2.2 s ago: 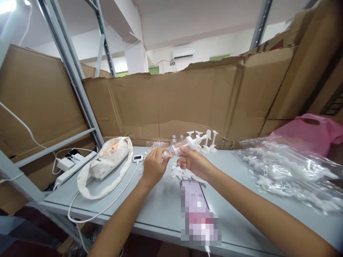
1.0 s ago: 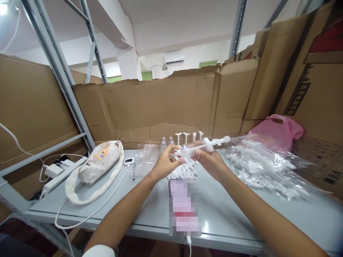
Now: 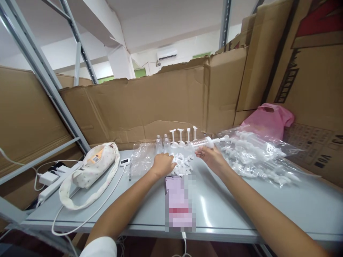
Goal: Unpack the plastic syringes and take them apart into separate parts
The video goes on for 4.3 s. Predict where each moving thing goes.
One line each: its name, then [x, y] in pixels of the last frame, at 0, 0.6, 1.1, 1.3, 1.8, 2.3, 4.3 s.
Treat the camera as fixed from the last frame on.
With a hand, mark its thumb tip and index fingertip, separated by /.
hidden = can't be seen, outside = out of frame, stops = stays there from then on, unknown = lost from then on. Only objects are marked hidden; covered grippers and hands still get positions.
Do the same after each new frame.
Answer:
clear syringe barrel: [199, 144] [190, 152] [187, 149] [174, 142] [173, 136] [177, 131] hidden
white syringe plunger: [217, 141] [208, 146] [203, 144] [206, 138] [197, 137] [198, 138] [192, 139]
left hand: [176, 163]/[172, 164] [191, 162]/[186, 148] [185, 153]/[180, 146] [175, 146]/[170, 139] [176, 140]/[171, 132] [179, 137]/[177, 126] [187, 147]/[186, 142]
right hand: [199, 146]/[204, 145] [203, 143]/[190, 146] [203, 141]/[194, 142] [208, 134]/[204, 137] [196, 140]/[199, 139] [196, 148]/[199, 148] unknown

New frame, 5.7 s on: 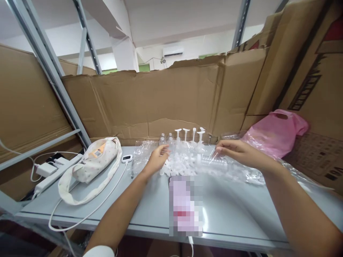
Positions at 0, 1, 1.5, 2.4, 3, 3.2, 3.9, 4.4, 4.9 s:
clear syringe barrel: [213, 162] [205, 168] [200, 171] [148, 152] [145, 156] [144, 151] [144, 192] stops
white syringe plunger: [192, 158] [183, 166] [176, 169] [134, 158] [138, 166] [137, 160] [132, 203] [133, 207] [131, 208]
small white nozzle tip: hidden hidden hidden [157, 146] [152, 144] [150, 143] [156, 178] stops
clear plastic wrapper bag: [206, 159] [197, 165] [194, 166] [212, 133] [204, 127] [213, 123] [192, 136] [190, 131] [186, 135]
left hand: [169, 154]/[171, 147] [175, 175]/[181, 161] [182, 172]/[185, 162] [137, 159]/[140, 152] [136, 172]/[142, 162] [134, 167]/[138, 155] [128, 207]/[136, 191] [139, 206]/[146, 188] [161, 201]/[167, 186]
right hand: [215, 149]/[216, 156] [209, 155]/[212, 160] [205, 151]/[204, 146] [227, 131]/[224, 135] [218, 122]/[217, 124] [232, 115]/[228, 116] [204, 125]/[205, 128] [204, 120]/[205, 123] [200, 125]/[200, 128]

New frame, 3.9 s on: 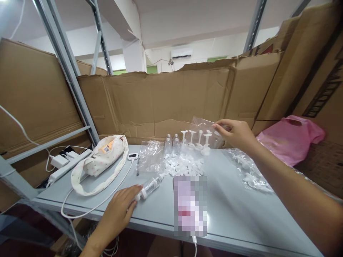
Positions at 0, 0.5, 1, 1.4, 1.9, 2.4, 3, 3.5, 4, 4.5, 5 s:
clear syringe barrel: [151, 187] [152, 189] [152, 188] [153, 188] [154, 187] [154, 187] [177, 150] [200, 142] [202, 146] stops
white syringe plunger: [139, 196] [141, 200] [139, 201] [138, 201] [136, 202] [136, 202] [190, 140] [222, 136] [224, 141] [220, 143] [223, 144]
small white nozzle tip: [162, 176] [162, 179] [163, 178] [164, 177] [165, 176] hidden hidden [185, 147] [184, 150] [184, 154] [183, 154]
clear plastic wrapper bag: [199, 137] [198, 132] [194, 135] [196, 132] [183, 137] [151, 145] [154, 153] stops
left hand: [135, 201]/[143, 187] [145, 200]/[153, 184] [167, 198]/[173, 184] [181, 170]/[182, 154] [165, 140]/[163, 135] [141, 147]/[139, 144] [150, 148]/[150, 144] [186, 146]/[183, 151] [190, 151]/[186, 149] [189, 157]/[184, 156] [191, 157]/[185, 151]
right hand: [213, 127]/[214, 130] [213, 122]/[214, 125] [209, 126]/[208, 129] [219, 122]/[216, 124] [212, 121]/[207, 121] [155, 185]/[148, 178] [171, 163]/[172, 155] [199, 140]/[200, 142] [203, 146]/[203, 148] [200, 149]/[200, 151] [203, 150]/[203, 150]

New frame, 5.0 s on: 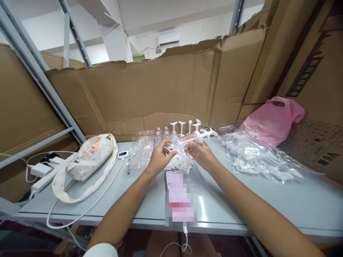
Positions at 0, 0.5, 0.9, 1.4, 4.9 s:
clear syringe barrel: [187, 140] [200, 135] [178, 138] [190, 138] hidden
white syringe plunger: [206, 134] [214, 127] [189, 150] [182, 126] hidden
left hand: [177, 150]/[172, 145] [174, 153]/[174, 150] [184, 133]/[186, 131] [190, 126]/[189, 119] [193, 147]/[196, 141]
right hand: [188, 142]/[189, 141] [195, 139]/[196, 135] [188, 146]/[181, 151] [187, 143]/[183, 140] [255, 126]/[255, 123]

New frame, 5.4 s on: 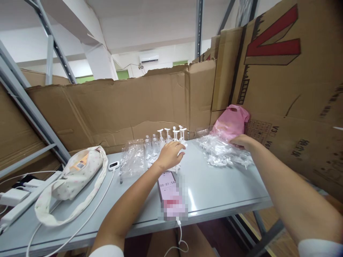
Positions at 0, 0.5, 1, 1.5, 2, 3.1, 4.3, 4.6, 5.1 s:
clear syringe barrel: hidden hidden [206, 140] [186, 149] [181, 152] [150, 152] [129, 142] [142, 148] [137, 138]
white syringe plunger: hidden hidden [184, 138] [175, 145] [167, 152] [138, 155] [119, 156] [128, 156] [125, 143]
clear plastic wrapper bag: [212, 140] [202, 138] [189, 135] [180, 150] [178, 151] [177, 128] [161, 158] [143, 160] [133, 157]
left hand: [183, 153]/[186, 151] [183, 151]/[185, 149] [166, 132]/[167, 124] [168, 157]/[173, 149] [167, 155]/[166, 152] [143, 155]/[141, 155] [122, 154]/[124, 154] [127, 154]/[128, 155] [129, 140]/[128, 143]

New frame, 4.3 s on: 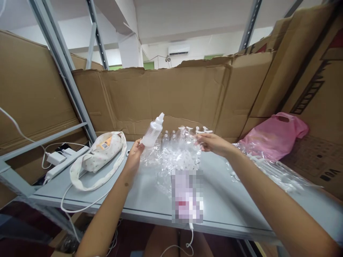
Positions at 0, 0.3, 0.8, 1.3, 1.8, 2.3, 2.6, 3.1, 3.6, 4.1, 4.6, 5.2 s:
clear syringe barrel: [153, 133] [164, 141] [159, 130] [178, 140] [194, 151] [239, 130] [246, 128] [257, 135] [250, 136] [263, 136] [250, 139] [224, 144]
white syringe plunger: [141, 144] [149, 146] [147, 133] [164, 141] [184, 150] [215, 130] [228, 129] [212, 130] hidden hidden hidden hidden
clear plastic wrapper bag: [180, 156] [160, 153] [151, 147] stops
left hand: [145, 143]/[146, 143] [149, 144]/[148, 144] [151, 131]/[149, 133] [174, 141]/[182, 133] [189, 156]/[186, 144] [210, 134]/[209, 127] [223, 137]/[223, 132] [221, 139]/[223, 139] [225, 144]/[227, 150] [227, 143]/[235, 144] [244, 145]/[234, 142] [212, 146]/[207, 150]
right hand: [196, 137]/[195, 139] [172, 128]/[169, 130] [171, 140]/[166, 130] [180, 147]/[178, 139] [194, 156]/[190, 151] [230, 134]/[233, 128] [237, 128]/[242, 126] [248, 134]/[256, 134] [247, 135]/[255, 133] [255, 133]/[258, 133] [259, 133]/[258, 136] [229, 151]/[225, 140]

